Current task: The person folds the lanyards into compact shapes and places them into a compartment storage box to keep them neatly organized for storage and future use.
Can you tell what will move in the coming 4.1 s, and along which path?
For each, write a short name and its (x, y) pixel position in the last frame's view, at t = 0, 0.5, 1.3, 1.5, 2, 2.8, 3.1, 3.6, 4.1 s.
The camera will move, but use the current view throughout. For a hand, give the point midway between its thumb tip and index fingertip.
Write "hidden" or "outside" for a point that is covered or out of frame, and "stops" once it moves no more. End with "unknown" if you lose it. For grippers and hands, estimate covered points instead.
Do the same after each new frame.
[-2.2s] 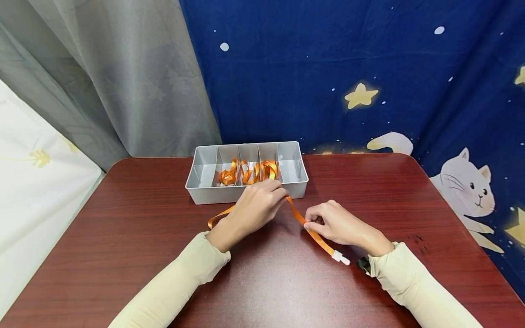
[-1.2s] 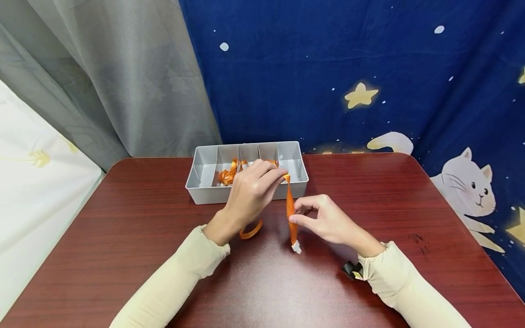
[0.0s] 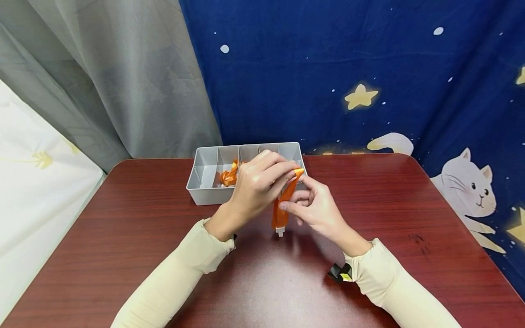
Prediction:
orange lanyard with white clip: (285, 195) (284, 195) (284, 194) (284, 193) (281, 194) (280, 190) (282, 188) (290, 187) (296, 181)
left hand: (293, 169) (295, 170) (295, 171) (294, 170) (289, 164) (270, 147) (268, 150) (275, 162) (279, 179)
right hand: (277, 196) (272, 199) (271, 205) (271, 206) (271, 211) (273, 215) (277, 209) (285, 200) (294, 187)

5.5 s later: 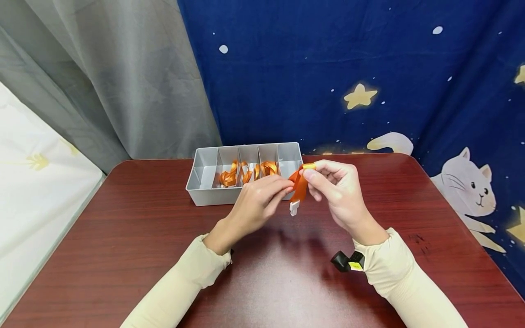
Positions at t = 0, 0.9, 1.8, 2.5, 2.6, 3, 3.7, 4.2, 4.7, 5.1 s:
orange lanyard with white clip: (299, 183) (303, 180) (298, 171) (299, 165) (298, 165) (296, 171) (291, 179) stops
left hand: (288, 189) (296, 202) (288, 194) (287, 188) (287, 188) (286, 187) (286, 188) (283, 183) stops
right hand: (300, 175) (303, 170) (311, 165) (308, 167) (305, 169) (297, 177) (289, 192) (285, 198) (287, 200) (289, 202)

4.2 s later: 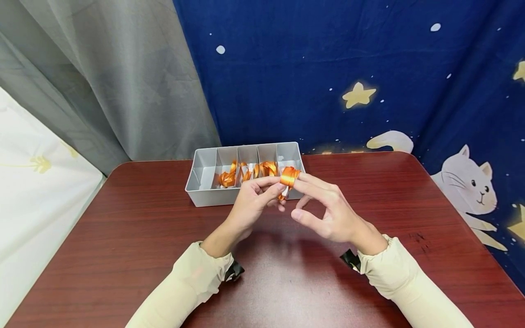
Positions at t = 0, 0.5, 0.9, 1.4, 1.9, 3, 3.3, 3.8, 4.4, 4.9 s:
orange lanyard with white clip: (287, 179) (288, 180) (287, 181) (286, 183) (285, 183) (286, 186) (286, 186) (285, 185) (280, 179) (268, 171)
left hand: (281, 183) (280, 182) (279, 182) (279, 182) (282, 184) (280, 187) (280, 186) (278, 183) (273, 179) (261, 171)
right hand: (283, 198) (285, 201) (286, 203) (285, 205) (282, 203) (283, 200) (286, 189) (290, 181) (294, 174) (294, 170)

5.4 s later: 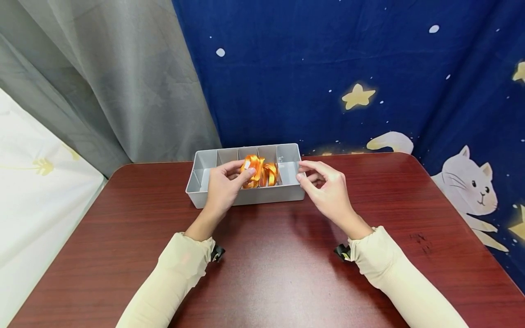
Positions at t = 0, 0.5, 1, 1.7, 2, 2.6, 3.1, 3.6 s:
orange lanyard with white clip: (253, 169) (236, 166) (222, 165) (206, 164) (205, 167) (205, 174) stops
left hand: (247, 166) (232, 163) (217, 161) (200, 161) (197, 163) (198, 174) (198, 179) (200, 175)

